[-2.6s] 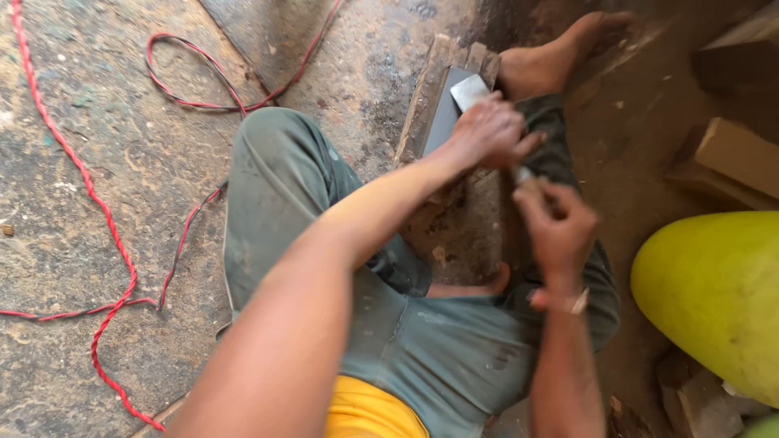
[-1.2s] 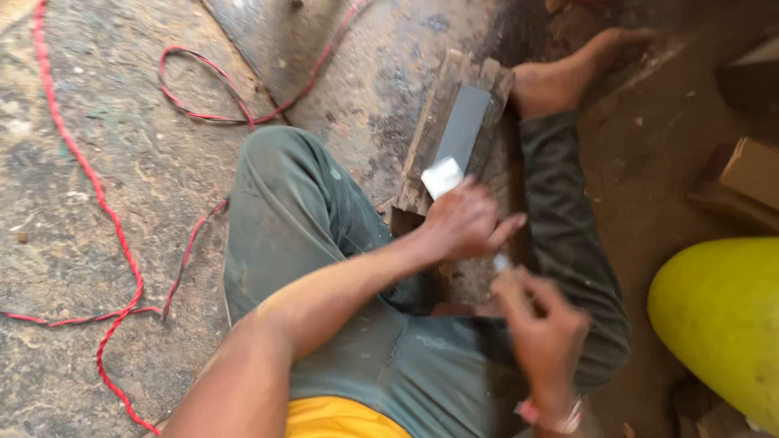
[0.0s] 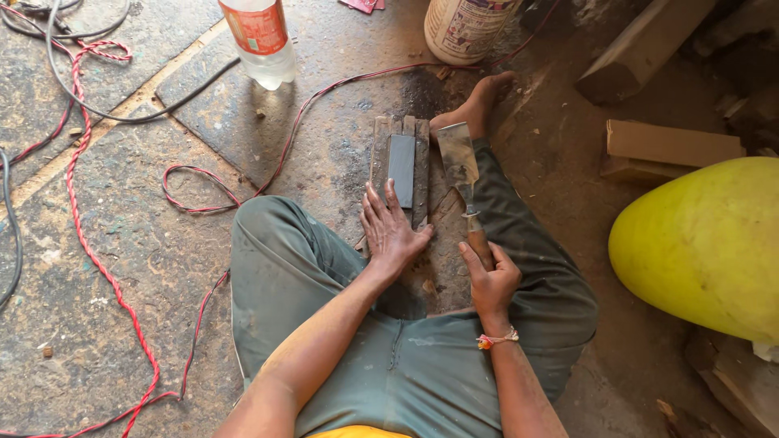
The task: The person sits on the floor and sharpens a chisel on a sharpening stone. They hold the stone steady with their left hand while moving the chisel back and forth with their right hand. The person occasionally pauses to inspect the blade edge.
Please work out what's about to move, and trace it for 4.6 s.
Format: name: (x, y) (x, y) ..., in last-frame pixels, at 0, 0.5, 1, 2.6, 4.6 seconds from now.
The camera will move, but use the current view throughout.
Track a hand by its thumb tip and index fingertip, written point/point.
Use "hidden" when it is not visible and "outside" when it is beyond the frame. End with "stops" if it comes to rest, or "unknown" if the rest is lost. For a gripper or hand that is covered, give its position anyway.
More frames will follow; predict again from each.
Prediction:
wide chisel with wooden handle: (469, 201) (457, 207) (433, 219) (416, 234) (476, 220)
left hand: (429, 228)/(383, 179) (400, 245)/(377, 177) (387, 179)/(366, 152) (377, 171)/(363, 163) (410, 62)/(411, 59)
right hand: (464, 245)/(474, 244) (460, 255)/(471, 251) (446, 265)/(459, 257) (438, 273)/(447, 263) (482, 270)/(482, 271)

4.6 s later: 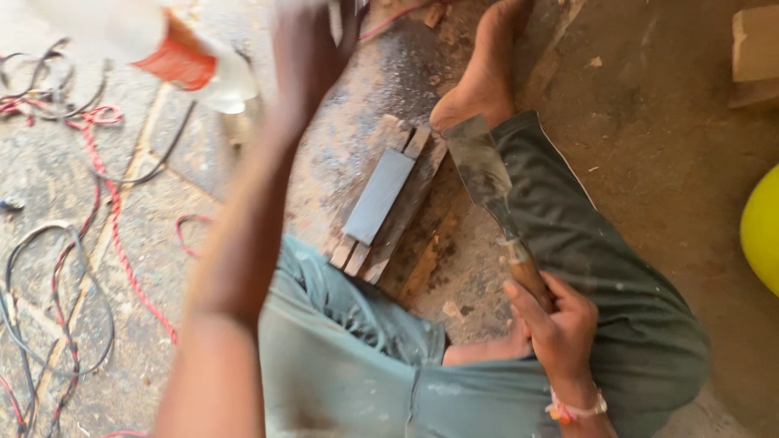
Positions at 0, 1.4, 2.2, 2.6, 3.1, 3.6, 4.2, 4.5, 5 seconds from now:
wide chisel with wooden handle: (502, 217) (437, 235) (447, 252) (445, 256) (446, 260) (482, 241) (492, 234) (489, 231) (479, 224)
grey sharpening stone in wooden holder: (379, 197) (379, 197) (379, 197) (379, 197) (379, 197) (379, 197) (418, 169) (417, 171) (401, 177)
left hand: (356, 34)/(359, 26) (372, 167)/(371, 156) (408, 215)/(425, 196) (387, 203)/(404, 202) (382, 200)/(397, 201) (361, 188)/(379, 169) (445, 222)/(380, 161) (450, 219)/(381, 165) (426, 207)/(372, 166)
right hand: (510, 287)/(515, 285) (475, 282)/(487, 272) (492, 301)/(467, 308) (480, 293)/(478, 311) (484, 292)/(486, 309) (492, 291)/(489, 304) (507, 283)/(488, 297) (508, 279)/(487, 289) (493, 270)/(517, 263)

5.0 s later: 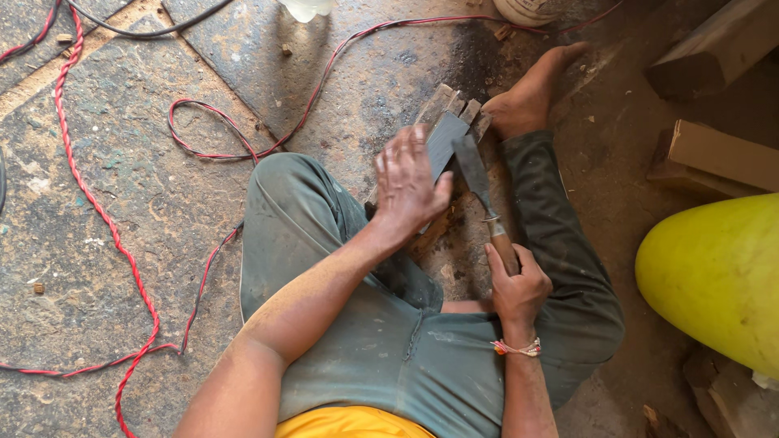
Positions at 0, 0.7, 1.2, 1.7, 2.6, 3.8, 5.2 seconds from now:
wide chisel with wooden handle: (488, 207) (455, 252) (462, 244) (464, 238) (505, 165) (463, 245) (509, 164)
left hand: (451, 179)/(420, 127) (487, 242)/(460, 226) (464, 263)/(473, 223) (463, 232)/(469, 222) (504, 161)/(496, 158) (470, 230)/(465, 222) (506, 177)/(500, 169)
right hand: (490, 246)/(509, 245) (480, 281)/(490, 274) (495, 275)/(507, 264) (490, 268)/(501, 260) (521, 204)/(528, 202) (483, 280)/(490, 276) (532, 201)/(545, 192)

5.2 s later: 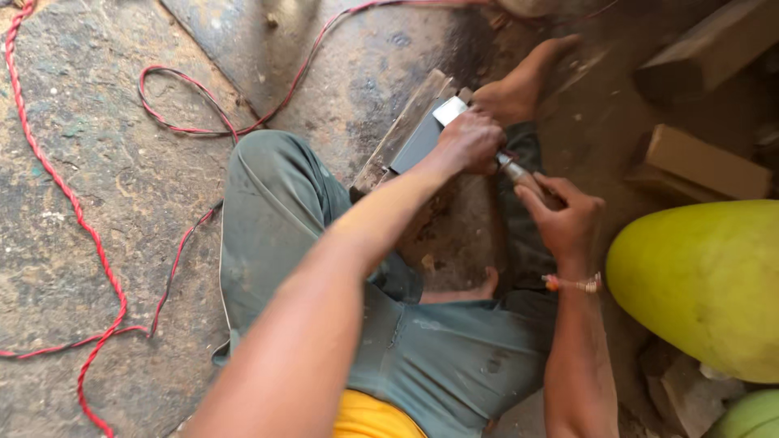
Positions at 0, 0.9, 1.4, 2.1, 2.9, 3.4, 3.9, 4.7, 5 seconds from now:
wide chisel with wooden handle: (497, 155) (445, 218) (437, 228) (480, 158) (438, 245) (447, 237) (459, 217) (480, 178) (450, 219)
left hand: (492, 167)/(487, 159) (434, 211)/(434, 202) (426, 216)/(427, 208) (472, 160)/(470, 154) (437, 226)/(435, 217) (444, 220)/(444, 209) (458, 202)/(456, 194) (473, 178)/(471, 174) (450, 211)/(445, 205)
right hand: (518, 193)/(531, 185) (466, 251)/(475, 248) (458, 255)/(470, 249) (496, 196)/(507, 193) (460, 279)/(471, 272) (468, 269)/(484, 261) (475, 254)/(486, 245) (506, 211)/(520, 204) (476, 250)/(491, 241)

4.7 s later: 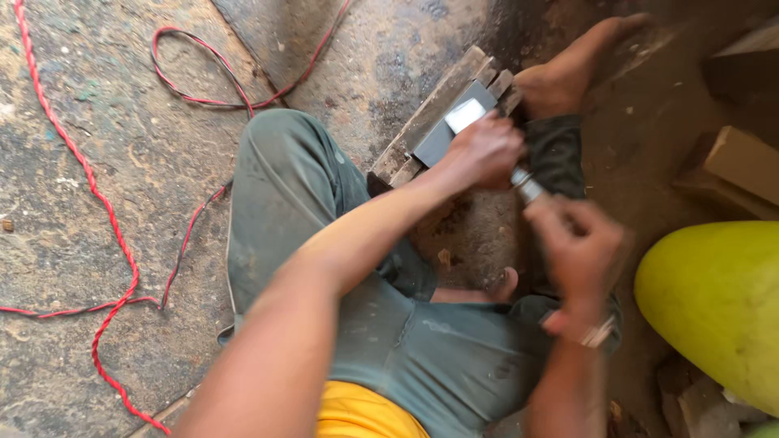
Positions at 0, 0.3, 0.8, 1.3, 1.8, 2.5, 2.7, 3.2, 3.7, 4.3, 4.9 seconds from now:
wide chisel with wooden handle: (511, 170) (474, 212) (498, 191) (507, 187) (523, 181) (466, 238) (520, 172) (501, 184) (487, 193) (511, 165) (537, 157)
left hand: (503, 168)/(501, 163) (474, 202)/(469, 196) (496, 178)/(491, 169) (505, 174)/(502, 164) (518, 172)/(514, 165) (467, 219)/(465, 213) (510, 168)/(509, 162) (490, 179)/(491, 171) (478, 180)/(479, 172) (497, 166)/(495, 160) (528, 156)/(524, 149)
right hand: (537, 212)/(554, 205) (499, 252)/(516, 243) (517, 231)/(529, 226) (513, 238)/(524, 235) (531, 233)/(542, 231) (498, 272)/(508, 269) (548, 214)/(563, 212) (530, 228)/(541, 225) (520, 233)/(532, 226) (540, 209)/(549, 205) (557, 206)/(567, 207)

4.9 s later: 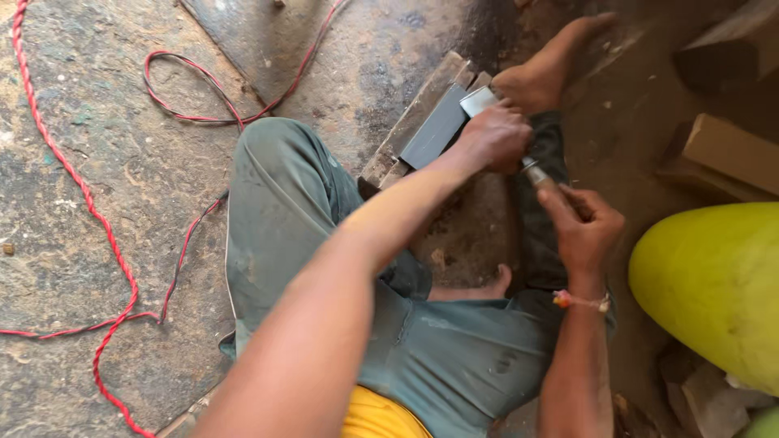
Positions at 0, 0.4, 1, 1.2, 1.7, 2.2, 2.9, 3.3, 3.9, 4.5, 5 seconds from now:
wide chisel with wooden handle: (521, 156) (483, 205) (499, 176) (501, 178) (507, 178) (525, 162) (463, 219) (499, 172) (469, 211) (456, 242) (451, 235)
left hand: (514, 156)/(510, 149) (479, 189)/(475, 181) (494, 169)/(490, 163) (487, 176)/(483, 170) (501, 173)/(497, 167) (512, 160)/(508, 155) (458, 201)/(456, 196) (491, 163)/(490, 160) (467, 198)/(463, 190) (446, 228)/(448, 218) (453, 215)/(450, 210)
right hand: (542, 200)/(553, 201) (506, 244)/(515, 246) (519, 220)/(529, 218) (515, 224)/(522, 223) (520, 225)/(526, 226) (538, 204)/(547, 202) (498, 245)/(510, 239) (518, 211)/(526, 210) (497, 245)/(506, 245) (485, 275)/(500, 269) (485, 263)/(499, 261)

